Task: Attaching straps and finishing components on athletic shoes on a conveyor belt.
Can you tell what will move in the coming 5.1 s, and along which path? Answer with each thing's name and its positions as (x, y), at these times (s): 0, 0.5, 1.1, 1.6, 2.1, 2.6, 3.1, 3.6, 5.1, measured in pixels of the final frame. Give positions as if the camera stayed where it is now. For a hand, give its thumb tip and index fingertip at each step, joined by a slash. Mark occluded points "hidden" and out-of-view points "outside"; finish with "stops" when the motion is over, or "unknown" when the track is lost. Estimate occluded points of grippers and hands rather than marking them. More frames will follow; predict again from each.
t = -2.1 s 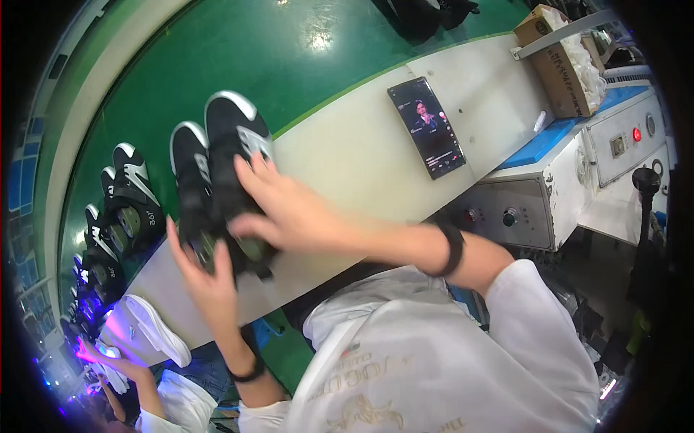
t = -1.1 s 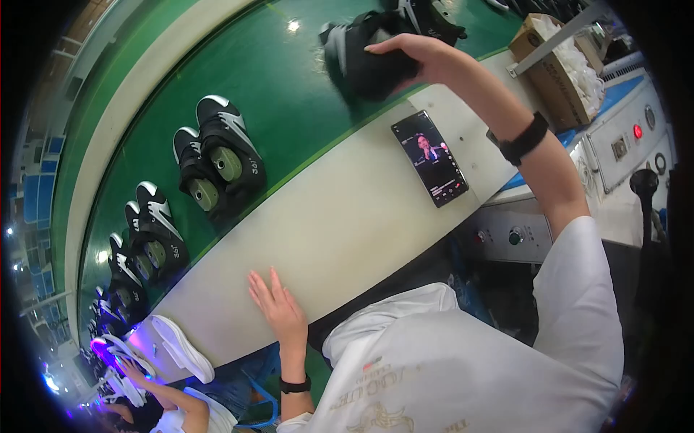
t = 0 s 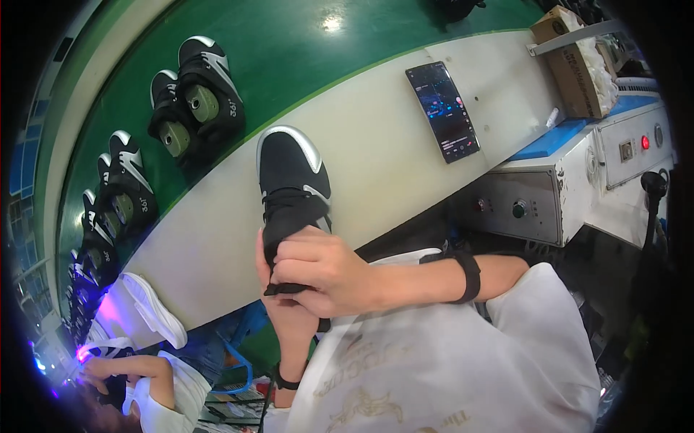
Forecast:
black and silver sneaker: (295, 211) (302, 217) (303, 208) (289, 218) (277, 212) (203, 264) stops
black and silver sneaker: (455, 9) (455, 9) (455, 9) (455, 9) (455, 9) outside (369, 28) (281, 219) (310, 210)
left hand: (313, 270)/(266, 236) (289, 277)/(273, 250) (322, 287)/(298, 254) (296, 274)/(275, 269) (265, 267)/(249, 267) (200, 303)/(190, 305) (268, 259)/(250, 239) (315, 267)/(271, 239) (301, 261)/(297, 227)
right hand: (286, 292)/(281, 281) (338, 264)/(320, 229) (349, 256)/(335, 258) (320, 241)/(342, 270) (294, 256)/(301, 255) outside (390, 25)/(394, 42) (321, 285)/(305, 271) (356, 247)/(345, 228)

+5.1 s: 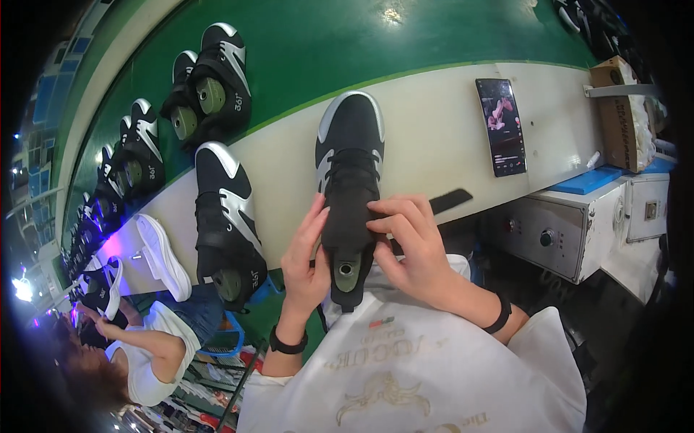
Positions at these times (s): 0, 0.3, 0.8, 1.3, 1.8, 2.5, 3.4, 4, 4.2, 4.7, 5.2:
black and silver sneaker: (228, 225) (228, 225) (228, 225) (228, 225) (212, 234) (276, 124) (300, 68) (261, 58) stops
black and silver sneaker: (349, 195) (351, 181) (348, 184) (378, 202) (342, 222) (320, 198) (253, 94) (217, 78) stops
left hand: (323, 242)/(327, 208) (352, 261)/(349, 230) (335, 245)/(318, 225) (370, 250)/(351, 230) (349, 270)/(330, 251) (337, 263)/(308, 247) (247, 103)/(213, 83) (308, 218)/(286, 178) (310, 222)/(284, 183) stops
right hand: (382, 241)/(377, 220) (389, 242)/(385, 227) (352, 212)/(355, 192) (328, 209)/(335, 193) (217, 252)/(207, 224) (248, 45)/(257, 82) (262, 67)/(262, 51) outside/(538, 6) (536, 4)/(546, 15) outside/(531, 1) (499, 3)/(496, 9)

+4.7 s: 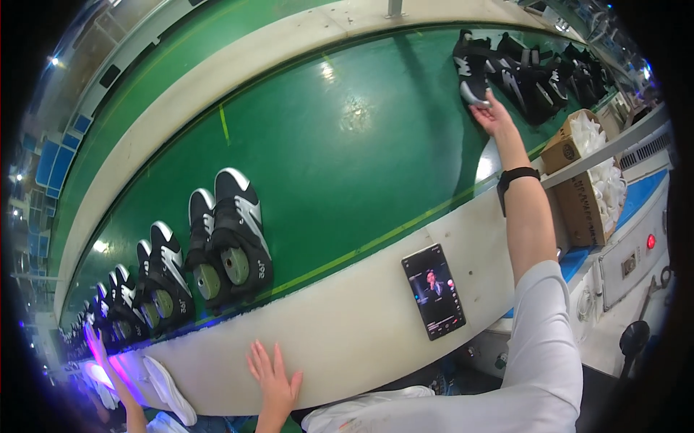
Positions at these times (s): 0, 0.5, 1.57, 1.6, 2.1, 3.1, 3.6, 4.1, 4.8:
black and silver sneaker: (473, 71) (459, 99) (315, 309) (304, 330) (326, 379) (340, 366) (341, 368) (324, 385) (320, 361)
left hand: (299, 374)/(274, 347) (300, 374)/(277, 345) (268, 362)/(251, 338) (252, 364)/(240, 341) (296, 386)/(298, 365) (319, 424)/(329, 425) (341, 389)/(323, 378) (337, 391)/(325, 385) (298, 398)/(286, 394)
right hand: (485, 88)/(478, 96) (446, 122)/(445, 130) (341, 298)/(334, 261) (339, 324)/(327, 283) (351, 374)/(315, 370) (342, 382)/(327, 372) (344, 382)/(321, 370) (331, 379)/(329, 371) (336, 255)/(339, 239)

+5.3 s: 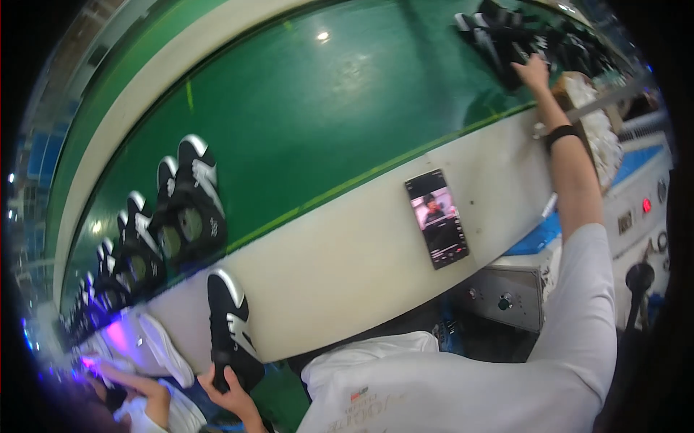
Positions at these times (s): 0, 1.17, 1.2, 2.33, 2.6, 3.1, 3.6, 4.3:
black and silver sneaker: (232, 330) (232, 310) (233, 310) (242, 314) stops
black and silver sneaker: (504, 54) (369, 100) (357, 106) (321, 307) (332, 298) (339, 302) (336, 297) (337, 294)
left hand: (225, 368)/(213, 368) (227, 349)/(216, 346) (227, 347)/(216, 345) (344, 344)/(299, 305) (336, 337)/(300, 304) (313, 344)/(300, 324) (316, 336)/(306, 320) (320, 335)/(309, 317)
right hand: (511, 63)/(531, 58) (389, 102)/(416, 87) (376, 108)/(403, 92) (321, 361)/(301, 339) (295, 361)/(312, 356) (357, 343)/(349, 311) (363, 333)/(353, 323) (363, 326)/(356, 324)

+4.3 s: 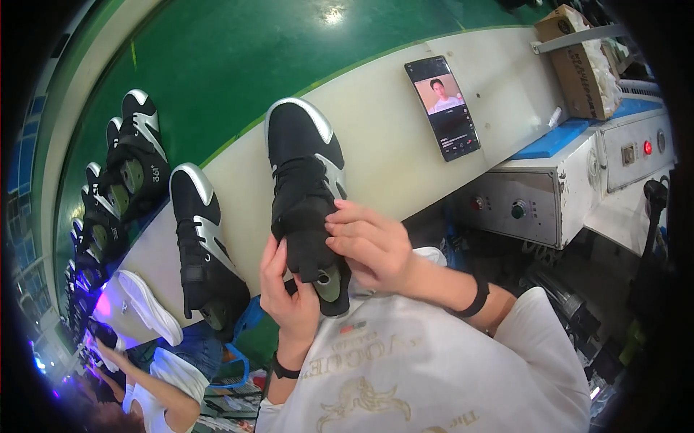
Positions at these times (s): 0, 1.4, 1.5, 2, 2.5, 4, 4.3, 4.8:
black and silver sneaker: (206, 249) (206, 249) (206, 249) (206, 249) (207, 241) (173, 116) stops
black and silver sneaker: (307, 200) (302, 206) (302, 204) (325, 203) (304, 197) (211, 92) stops
black and silver sneaker: hidden hidden hidden hidden hidden outside outside (336, 47)
left hand: (297, 265)/(280, 242) (306, 265)/(295, 262) (303, 268)/(292, 266) (309, 263)/(292, 258) (221, 296)/(181, 279) (282, 243)/(248, 219) (283, 240)/(249, 215) (289, 229)/(254, 204)
right hand: (347, 246)/(338, 242) (306, 205)/(331, 249) (320, 235)/(351, 276) (315, 257)/(342, 285) (308, 272)/(325, 193) outside outside (359, 53)/(374, 42)

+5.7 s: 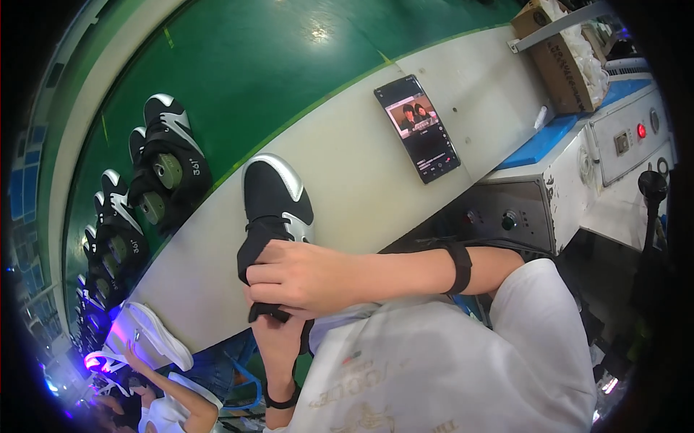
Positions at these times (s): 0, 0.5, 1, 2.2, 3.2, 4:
black and silver sneaker: (275, 233) (282, 229) (287, 223) (296, 224) (224, 257) (212, 264)
left hand: (302, 300)/(272, 278) (269, 297)/(235, 273) (265, 293)/(246, 272) (291, 281)/(276, 281) (220, 308)/(209, 311) (207, 319)/(197, 322)
right hand: (276, 305)/(255, 296) (307, 288)/(288, 257) (309, 285)/(300, 260) (335, 284)/(359, 320) (404, 67)/(394, 58) outside

